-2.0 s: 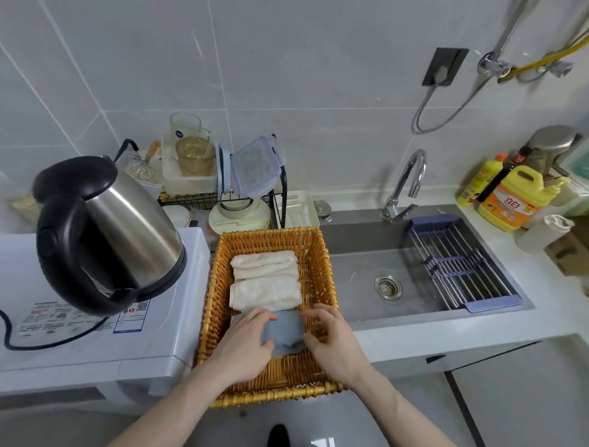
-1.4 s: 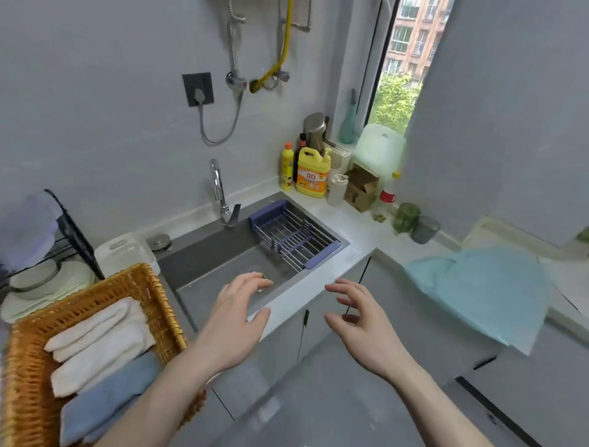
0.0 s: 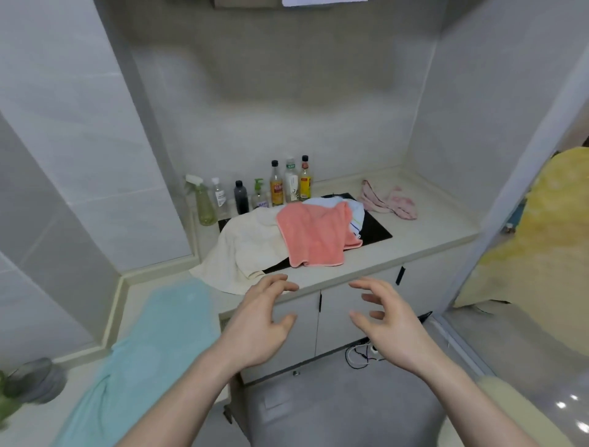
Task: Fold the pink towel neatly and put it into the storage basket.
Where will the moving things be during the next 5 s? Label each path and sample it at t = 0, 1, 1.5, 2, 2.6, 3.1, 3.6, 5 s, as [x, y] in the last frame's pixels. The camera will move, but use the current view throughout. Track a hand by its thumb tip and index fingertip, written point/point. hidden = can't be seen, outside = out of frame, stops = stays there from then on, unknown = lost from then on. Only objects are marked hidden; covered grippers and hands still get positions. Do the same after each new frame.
coral pink towel: [316, 232] [316, 232] [316, 232] [316, 232] [317, 232] [357, 194] [398, 174] [388, 165]
left hand: [293, 313]/[298, 288] [338, 223]/[337, 212] [353, 199]/[352, 191] [354, 201]/[349, 196] [366, 229]/[362, 232] [374, 152]/[379, 145] [418, 116]/[422, 109] [392, 105]/[390, 106]
right hand: [352, 313]/[349, 284] [386, 211]/[380, 197] [388, 194]/[384, 184] [393, 192]/[388, 185] [403, 193]/[395, 188] [402, 176]/[394, 169] [408, 147]/[407, 146] [415, 99]/[419, 104]

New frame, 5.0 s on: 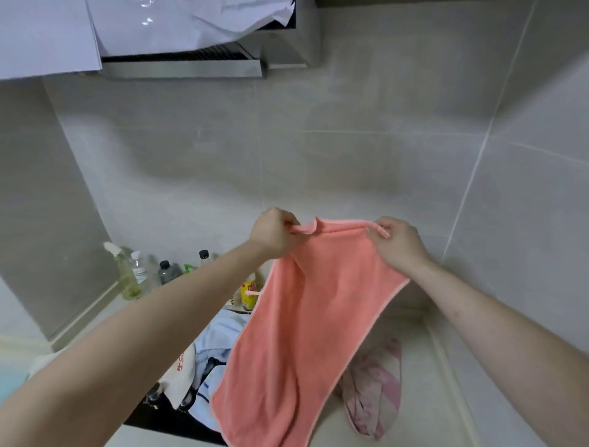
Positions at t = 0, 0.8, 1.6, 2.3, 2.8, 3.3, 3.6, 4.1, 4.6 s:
coral pink towel: [308, 327] [369, 257] outside [350, 434] [349, 404] [345, 415] [345, 416] [346, 415] outside
left hand: [303, 235]/[297, 237] [309, 164]/[304, 181] outside [294, 379]/[292, 387] [300, 329]/[305, 331] [306, 382]/[303, 368] [294, 440]/[277, 436] outside outside
right hand: [368, 231]/[375, 242] [431, 173]/[436, 177] outside [413, 400]/[421, 408] [401, 334]/[408, 356] [395, 401]/[395, 386] outside outside outside

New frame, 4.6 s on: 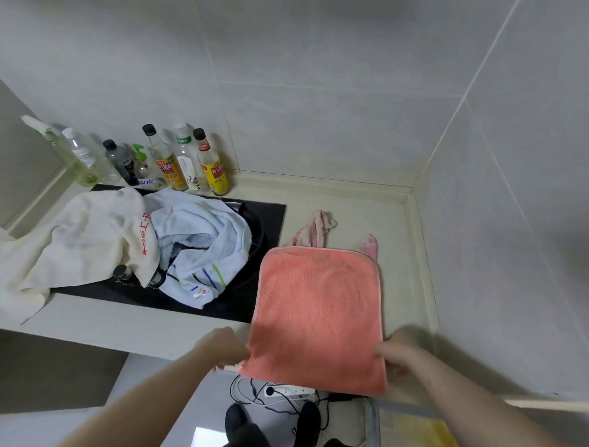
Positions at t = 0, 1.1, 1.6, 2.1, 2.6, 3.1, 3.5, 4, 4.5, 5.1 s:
left hand: [246, 356]/[232, 357] [280, 261]/[290, 243] [281, 260]/[284, 258] [275, 240]/[277, 244] [267, 265]/[270, 263] [254, 333]/[258, 327] [253, 345]/[256, 338] [289, 350]/[324, 317] [278, 353]/[311, 323] [286, 359]/[310, 330]
right hand: [374, 358]/[382, 357] [352, 267]/[354, 252] [356, 266]/[353, 261] [364, 258]/[363, 255] [380, 283]/[380, 278] [371, 361]/[360, 356] [363, 380]/[357, 375] [347, 361]/[351, 329] stops

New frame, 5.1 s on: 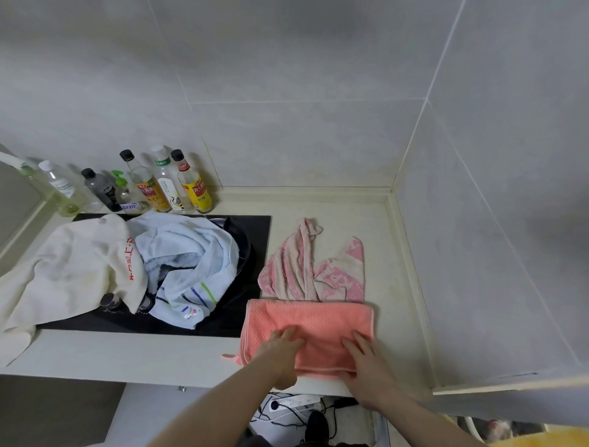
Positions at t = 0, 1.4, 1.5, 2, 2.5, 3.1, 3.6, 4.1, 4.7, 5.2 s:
coral pink towel: [309, 334] [284, 339] [288, 338] [287, 342] [294, 343] [286, 341] [292, 343] [297, 344] [299, 333] [305, 336]
left hand: [281, 370]/[303, 338] [256, 355]/[253, 343] [249, 360]/[247, 344] [264, 330]/[254, 314] [266, 332]/[262, 305] [261, 317]/[260, 323] [259, 320]/[253, 315] [272, 329]/[271, 323] [272, 323]/[277, 316] [277, 352]/[282, 342]
right hand: [341, 369]/[343, 335] [285, 342]/[276, 318] [271, 348]/[264, 316] [302, 337]/[308, 319] [296, 339]/[312, 316] [287, 371]/[284, 339] [297, 318]/[309, 303] [308, 323]/[310, 297] [320, 326]/[313, 307] [328, 350]/[320, 338]

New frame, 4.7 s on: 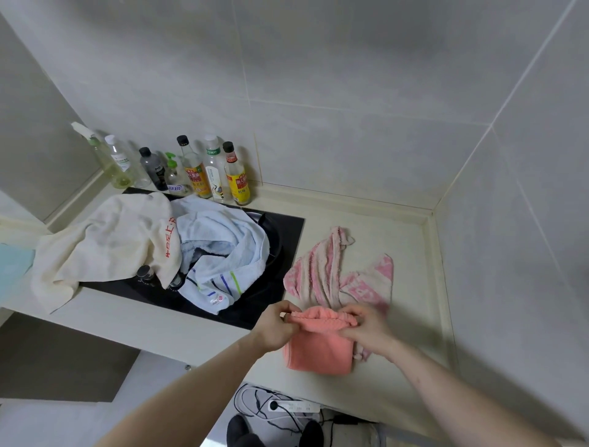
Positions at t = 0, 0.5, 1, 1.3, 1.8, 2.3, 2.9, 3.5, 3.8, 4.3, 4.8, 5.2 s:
coral pink towel: [319, 341] [324, 346] [323, 346] [324, 346] [325, 338] [220, 334] outside outside outside hidden hidden hidden
left hand: [294, 326]/[299, 319] [294, 355]/[301, 347] [300, 352]/[300, 351] [293, 355]/[298, 353] [300, 349]/[291, 344] [186, 344]/[182, 334] outside outside outside unknown
right hand: [341, 338]/[337, 318] [345, 364]/[338, 350] [343, 363]/[349, 359] [339, 364]/[350, 339] [343, 344]/[348, 333] [241, 338]/[248, 327] outside outside outside unknown

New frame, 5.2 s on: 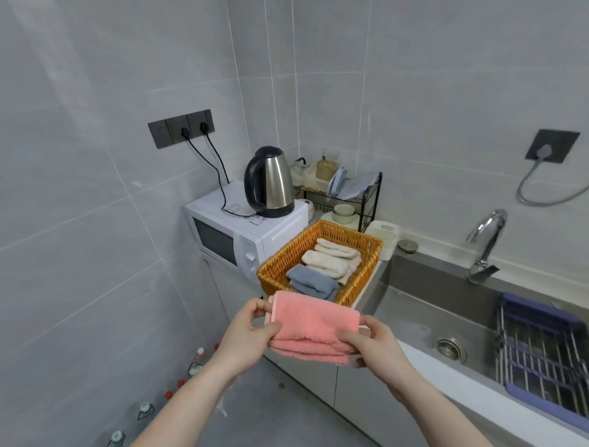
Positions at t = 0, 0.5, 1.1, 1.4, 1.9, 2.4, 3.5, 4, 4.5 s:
coral pink towel: [314, 327] [307, 273] [297, 263] [300, 271] [298, 287] [300, 290] [294, 280] [293, 277] [295, 273]
left hand: [280, 324]/[275, 314] [285, 272]/[278, 257] [283, 262]/[288, 254] [284, 268]/[293, 261] [283, 280]/[295, 272] [278, 285]/[296, 279] [287, 282]/[293, 286] [284, 277]/[292, 279] [299, 277]/[313, 273]
right hand: [337, 333]/[342, 325] [323, 277]/[327, 271] [310, 269]/[318, 264] [310, 279]/[318, 278] [309, 298]/[314, 299] [308, 300]/[317, 299] [301, 284]/[303, 291] [301, 283]/[304, 282] [326, 300]/[337, 287]

